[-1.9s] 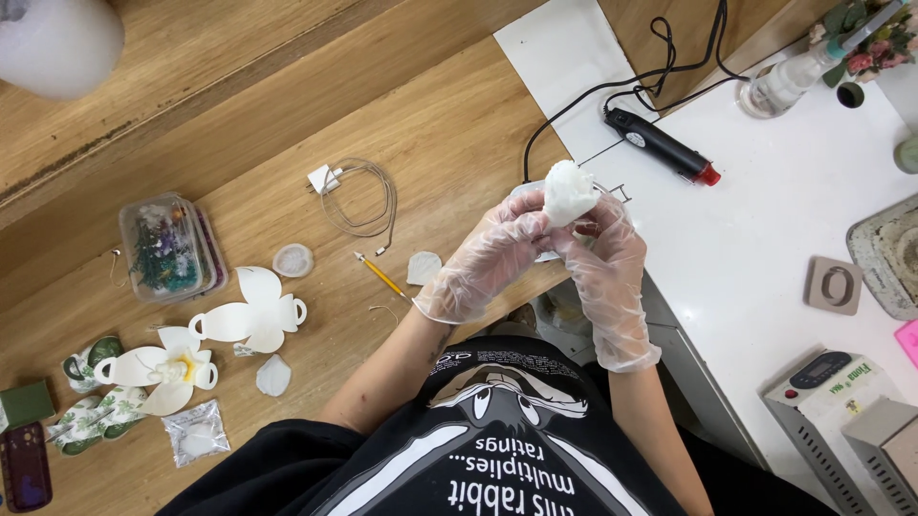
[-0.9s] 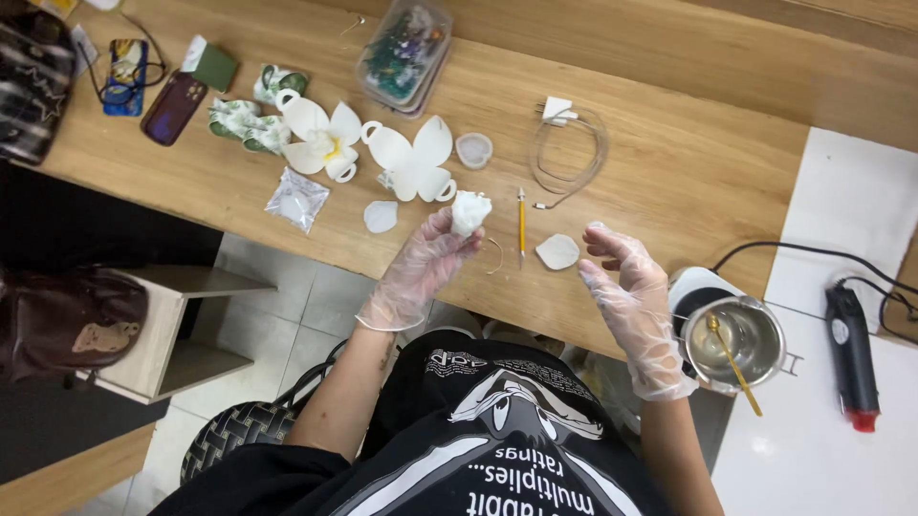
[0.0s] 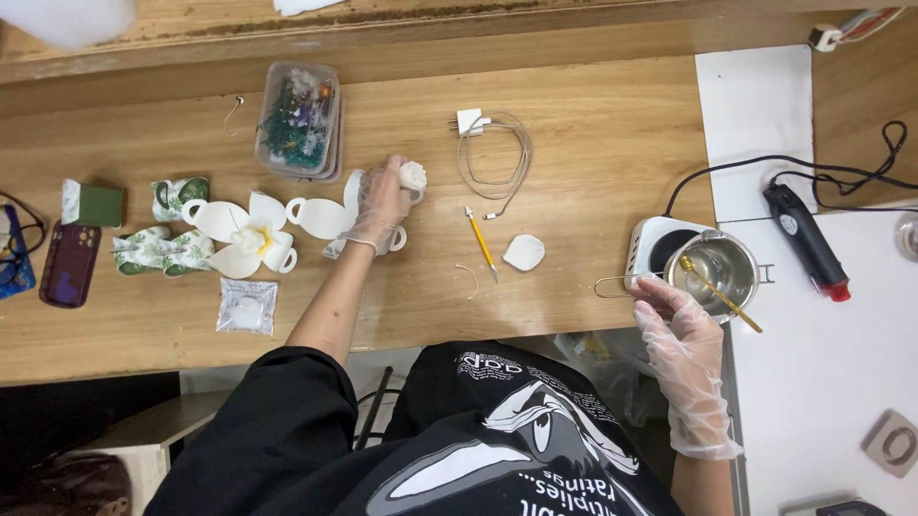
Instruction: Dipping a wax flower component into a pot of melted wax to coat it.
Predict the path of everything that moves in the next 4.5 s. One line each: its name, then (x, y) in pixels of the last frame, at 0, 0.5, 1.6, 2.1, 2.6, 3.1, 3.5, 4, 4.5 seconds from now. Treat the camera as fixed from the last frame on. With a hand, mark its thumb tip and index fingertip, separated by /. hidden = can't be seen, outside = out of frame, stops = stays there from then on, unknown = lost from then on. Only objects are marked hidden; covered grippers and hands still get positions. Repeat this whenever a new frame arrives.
white wax flower bud: (412, 176) (422, 185) (446, 212) stops
white petal-shaped piece: (524, 252) (524, 252) (523, 246) (652, 260) (707, 286) (672, 278) (675, 274) (673, 272) (683, 285)
long gold spoon: (720, 294) (720, 294) (753, 307) (773, 326) (802, 337) (718, 309) (758, 331) (732, 310) (754, 325)
left hand: (409, 191)/(404, 164) (407, 195)/(414, 172) (549, 255)/(537, 247) (662, 228)/(678, 250) (723, 298)/(728, 285) (682, 298)/(693, 283) (690, 285)/(690, 279) (686, 276)/(688, 275) (695, 277)/(693, 283)
right hand: (638, 306)/(640, 279) (639, 308)/(641, 284) (772, 325)/(755, 334) (791, 359)/(779, 371) (807, 380)/(785, 385) (740, 329)/(725, 334) (777, 364)/(761, 375) (745, 328)/(732, 334) (762, 356)/(743, 367)

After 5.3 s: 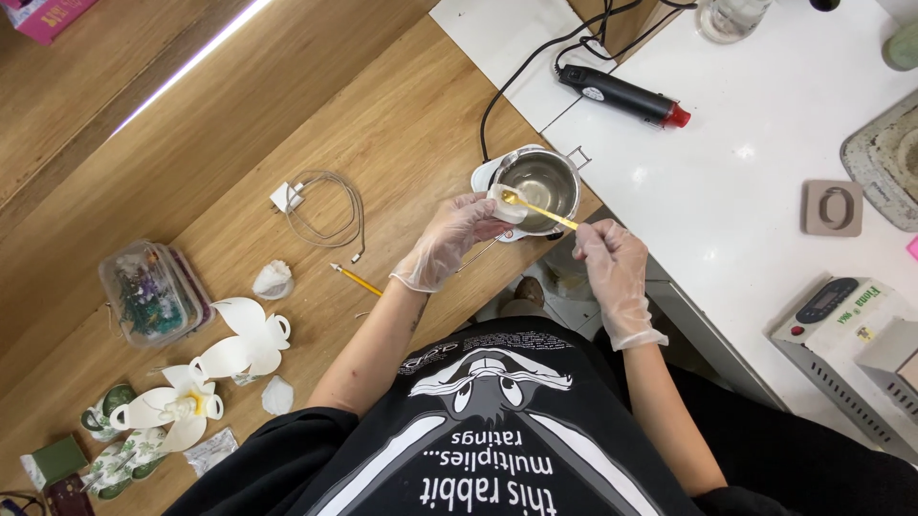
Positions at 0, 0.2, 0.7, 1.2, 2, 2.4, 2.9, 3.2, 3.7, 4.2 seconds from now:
long gold spoon: (545, 214) (559, 203) (557, 199) (558, 207) (559, 206) (554, 202) (556, 219) (563, 205) (550, 216) (561, 203)
right hand: (585, 231)/(581, 248) (588, 223)/(588, 242) (597, 214)/(590, 226) (587, 224)/(587, 242) (588, 229)/(588, 245) (584, 210)/(577, 220) (592, 240)/(589, 257) (591, 213)/(590, 227) (598, 229)/(592, 246) (587, 209)/(584, 218)

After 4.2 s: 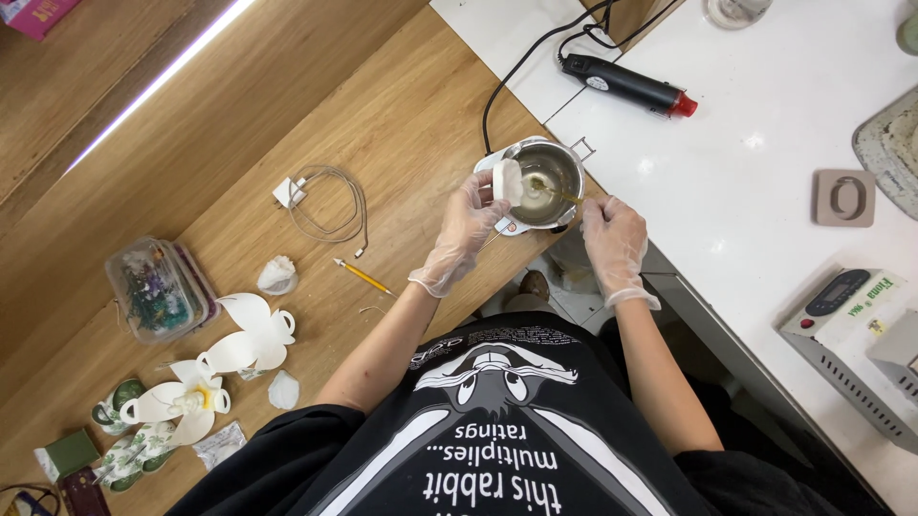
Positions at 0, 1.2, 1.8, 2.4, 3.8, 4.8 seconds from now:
long gold spoon: (564, 195) (563, 191) (566, 210) (565, 186) (561, 213) (556, 196)
left hand: (509, 202)/(503, 176) (497, 197)/(492, 176) (506, 195)/(499, 175) (501, 197)/(493, 173) (506, 190)/(498, 173) (494, 186)/(497, 179)
right hand: (590, 201)/(586, 210) (602, 211)/(595, 225) (593, 231)/(594, 249) (606, 206)/(598, 219) (589, 235)/(587, 255) (601, 215)/(595, 236)

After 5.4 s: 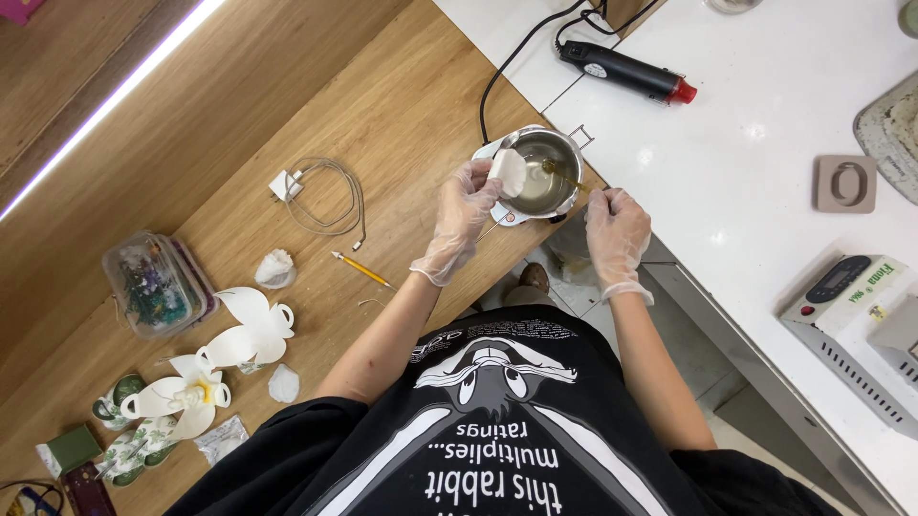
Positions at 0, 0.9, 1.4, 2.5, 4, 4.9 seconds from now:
long gold spoon: (571, 179) (569, 176) (548, 197) (558, 194) (573, 185) (570, 191)
right hand: (596, 191)/(592, 209) (596, 190)/(595, 211) (585, 213)/(580, 233) (593, 213)/(590, 234) (598, 187)/(599, 210) (592, 196)/(595, 218)

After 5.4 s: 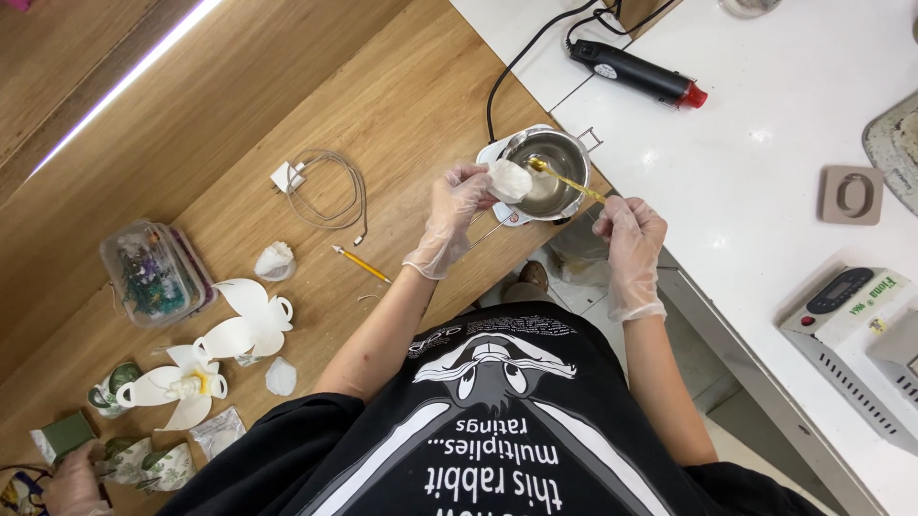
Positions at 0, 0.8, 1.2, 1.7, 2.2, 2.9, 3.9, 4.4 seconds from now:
long gold spoon: (571, 183) (561, 200) (558, 188) (560, 202) (562, 185) (566, 193) (567, 195) (550, 191)
right hand: (613, 201)/(608, 221) (596, 204)/(591, 216) (589, 206)/(588, 229) (594, 208)/(586, 225) (594, 209)/(596, 230) (604, 206)/(597, 218) (592, 196)/(593, 215) (596, 213)/(588, 231)

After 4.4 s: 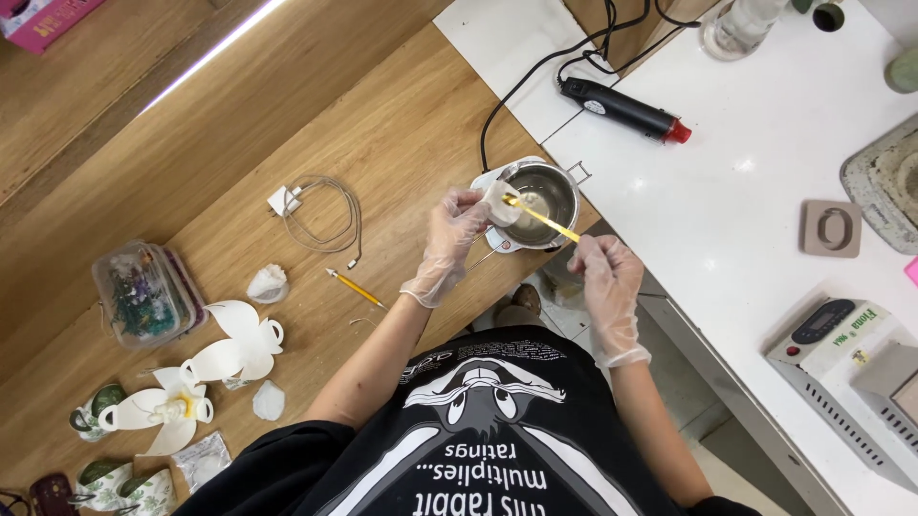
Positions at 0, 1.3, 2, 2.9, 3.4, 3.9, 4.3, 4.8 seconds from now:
white petal-shaped piece: (501, 204) (498, 203) (508, 197) (510, 198) (502, 191) (508, 185) (499, 187) (508, 186)
long gold spoon: (544, 219) (565, 207) (573, 216) (568, 210) (563, 212) (557, 231) (568, 209) (541, 222)
right hand: (587, 242)/(580, 259) (597, 221)/(590, 232) (597, 231)/(595, 249) (599, 233)/(598, 255) (595, 223)/(589, 235) (588, 256)/(585, 281) (594, 217)/(589, 238) (582, 247)/(575, 269)

